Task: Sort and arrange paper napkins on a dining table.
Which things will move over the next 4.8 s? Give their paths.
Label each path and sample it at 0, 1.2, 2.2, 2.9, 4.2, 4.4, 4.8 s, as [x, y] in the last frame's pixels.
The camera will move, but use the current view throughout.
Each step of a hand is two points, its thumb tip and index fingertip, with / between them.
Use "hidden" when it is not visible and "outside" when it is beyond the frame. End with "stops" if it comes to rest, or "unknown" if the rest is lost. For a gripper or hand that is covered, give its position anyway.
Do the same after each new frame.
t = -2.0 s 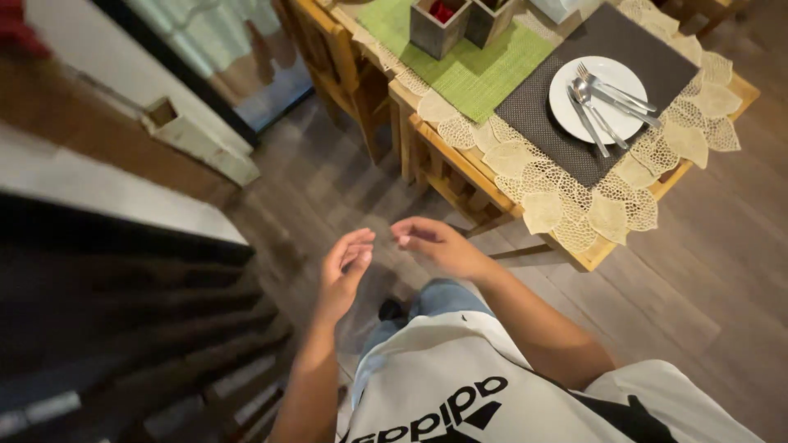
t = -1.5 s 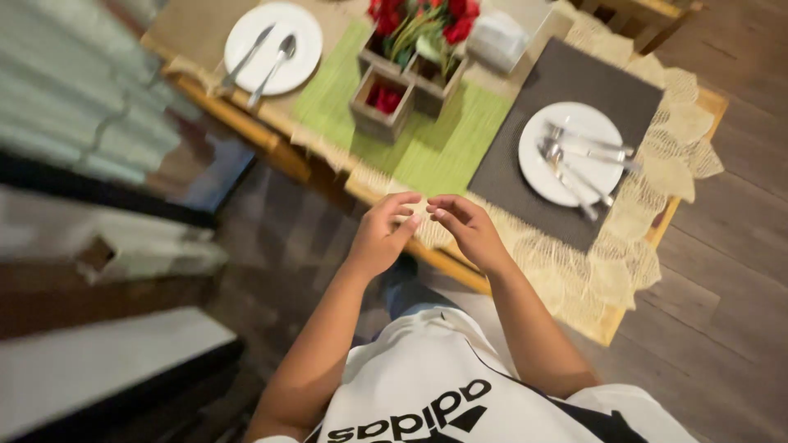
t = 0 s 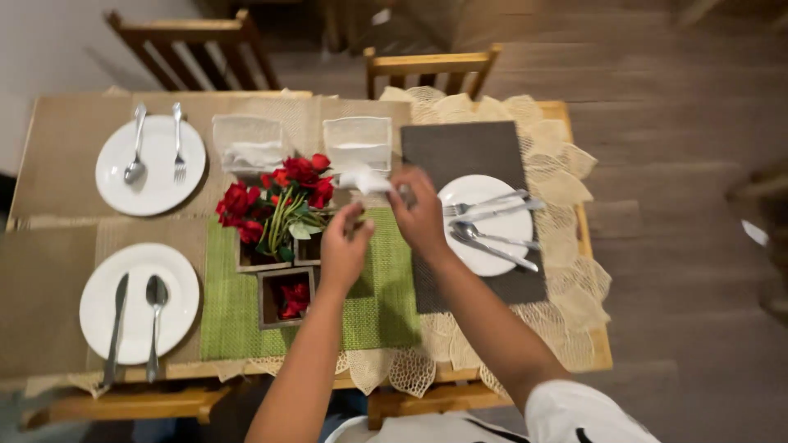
stack of white paper napkins: [367, 182] outside outside outside outside outside outside
left hand: [371, 225]/[362, 209] outside outside outside outside outside outside
right hand: [387, 192]/[393, 186] outside outside outside outside outside outside

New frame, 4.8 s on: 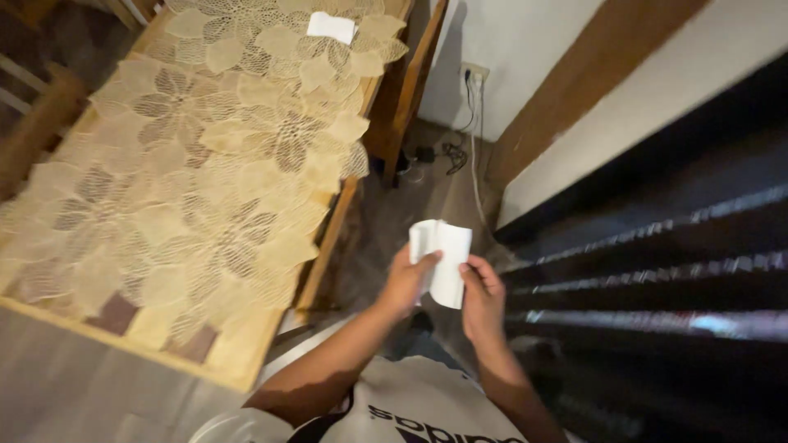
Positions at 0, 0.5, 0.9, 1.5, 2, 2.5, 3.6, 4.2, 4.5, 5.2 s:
stack of white paper napkins: [428, 250] [401, 120] [370, 69] [336, 84] [367, 68] [344, 47] [351, 48] [357, 50] [357, 55] [345, 73]
folded white paper napkin: [451, 263] [454, 101] [407, 41] outside outside stops
folded white paper napkin: hidden hidden hidden hidden hidden hidden hidden hidden [371, 6] outside
left hand: [438, 255]/[441, 243] [423, 121]/[413, 113] [394, 71]/[383, 61] [333, 74]/[328, 72] [361, 62]/[359, 64] [353, 32]/[337, 47] [359, 32]/[338, 46] [366, 27]/[353, 36] [357, 38]/[348, 42] [354, 65]/[334, 62]
right hand: [463, 267]/[460, 258] [455, 126]/[448, 121] [418, 73]/[407, 70] outside [381, 49]/[370, 50] [379, 46]/[365, 45] [380, 55]/[368, 57] [372, 52]/[366, 56] [367, 39]/[363, 45] [345, 8]/[338, 16]

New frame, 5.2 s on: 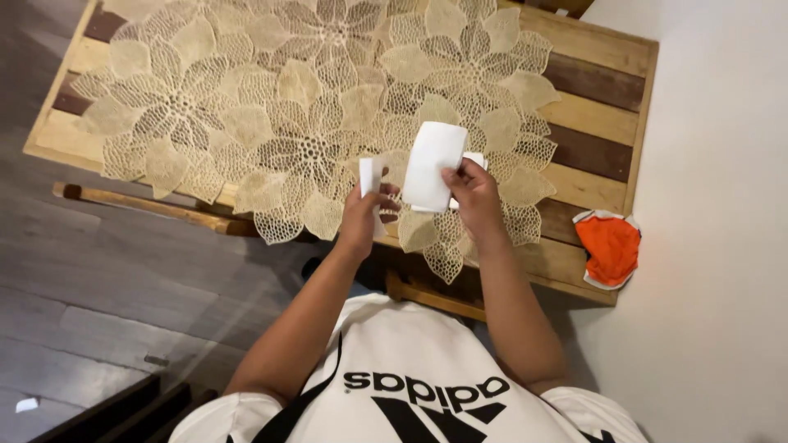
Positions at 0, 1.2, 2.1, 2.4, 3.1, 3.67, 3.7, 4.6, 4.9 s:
stack of white paper napkins: [371, 187] [412, 196] [423, 179] [423, 177] [500, 169] [497, 170] [496, 169] [456, 173] [437, 181]
folded white paper napkin: [430, 164] [430, 164] hidden hidden [432, 180] [426, 175] [426, 176] [407, 176] [405, 170]
folded white paper napkin: [433, 165] [471, 173] stops
left hand: [380, 196]/[387, 173] [404, 191]/[422, 189] [414, 190]/[422, 173] [412, 187]/[416, 173] [429, 189]/[403, 182] [414, 188]/[406, 177] [415, 186]/[407, 179] [404, 189]/[387, 190] [406, 194]/[390, 193]
right hand: [446, 173]/[442, 165] [436, 191]/[434, 184] [449, 189]/[451, 187] [430, 197]/[441, 187] [494, 185]/[497, 187] [492, 182]/[491, 177] [491, 182]/[491, 176] [454, 175]/[451, 174] [443, 193]/[441, 197]

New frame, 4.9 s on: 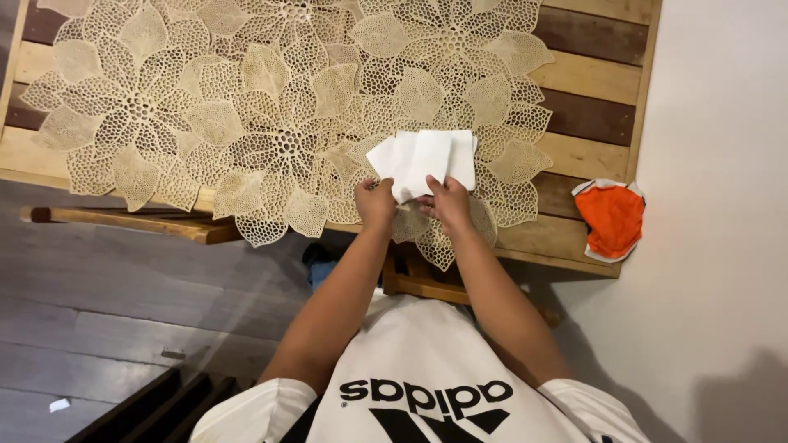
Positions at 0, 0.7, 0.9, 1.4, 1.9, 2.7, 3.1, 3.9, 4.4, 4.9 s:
stack of white paper napkins: [422, 161] [419, 157] [420, 156] [417, 154] [410, 155] [412, 145] [406, 151] [390, 147] [395, 150] [400, 154]
folded white paper napkin: [384, 159] [382, 158] [383, 161] [379, 158] [374, 157] [378, 159] [376, 165] [367, 168] stops
folded white paper napkin: hidden hidden hidden hidden hidden [481, 146] [474, 153] [460, 157] [456, 155] [450, 172]
folded white paper napkin: [462, 158] [462, 158] [462, 158] [462, 158] [471, 169] [453, 170] [446, 176] [427, 168] [432, 171] [432, 162]
left hand: [390, 178]/[374, 179] [403, 171]/[402, 180] [410, 173]/[398, 176] [412, 174]/[390, 167] [412, 171]/[394, 168] [421, 161]/[408, 158] [419, 174]/[403, 165] [403, 169]/[392, 163] [413, 173]/[406, 170] [418, 181]/[406, 178]
right hand: [430, 175]/[429, 178] [424, 179]/[426, 182] [425, 180]/[424, 185] [429, 186]/[430, 194] [458, 179]/[470, 175] [445, 171]/[439, 176] [458, 176]/[483, 172] [456, 176]/[463, 172] [454, 178]/[453, 179] [434, 188]/[428, 200]

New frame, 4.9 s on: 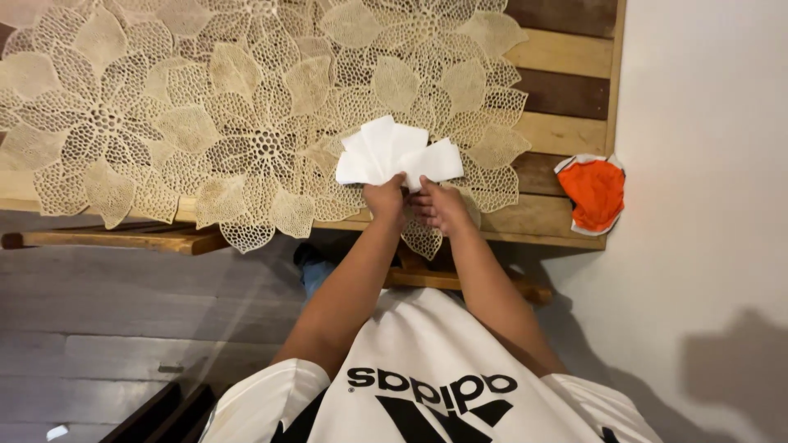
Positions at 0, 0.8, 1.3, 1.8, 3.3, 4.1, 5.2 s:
stack of white paper napkins: [384, 148] [413, 168] [319, 73] [289, 130] [225, 167] [242, 159] [97, 276]
left hand: [404, 173]/[393, 172] [392, 149]/[365, 103] [350, 133]/[328, 84] [280, 130]/[285, 113] [169, 175]/[238, 120] [270, 146]/[269, 113] [72, 304]/[66, 273]
right hand: [421, 179]/[416, 192] [437, 105]/[426, 92] [379, 131]/[385, 99] [389, 148]/[388, 102] [544, 137]/[461, 114] [427, 139]/[419, 126] [119, 277]/[131, 260]

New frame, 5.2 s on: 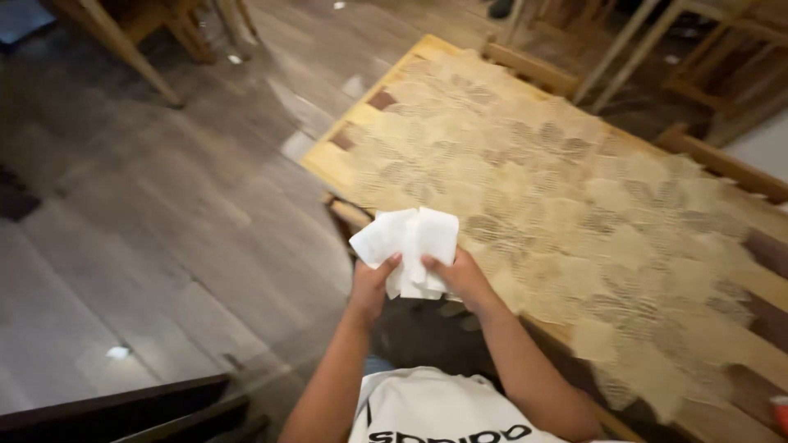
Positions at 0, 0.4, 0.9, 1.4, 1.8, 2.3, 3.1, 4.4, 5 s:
stack of white paper napkins: [410, 249] [261, 256] [226, 207] [270, 124] [344, 114] [374, 143] [381, 138] [424, 112] [424, 112]
left hand: [398, 256]/[395, 235] [244, 261]/[240, 244] [218, 204]/[222, 194] [256, 107]/[262, 102] [312, 89]/[320, 66] [355, 133]/[372, 111] [358, 125]/[371, 121] [371, 120]/[372, 115] [198, 87]/[206, 72]
right hand: [425, 258]/[422, 250] [264, 251]/[270, 235] [227, 190]/[233, 186] [266, 116]/[285, 102] [341, 124]/[351, 120] [365, 145]/[387, 132] [369, 138]/[396, 120] [403, 138]/[406, 145] [212, 74]/[191, 75]

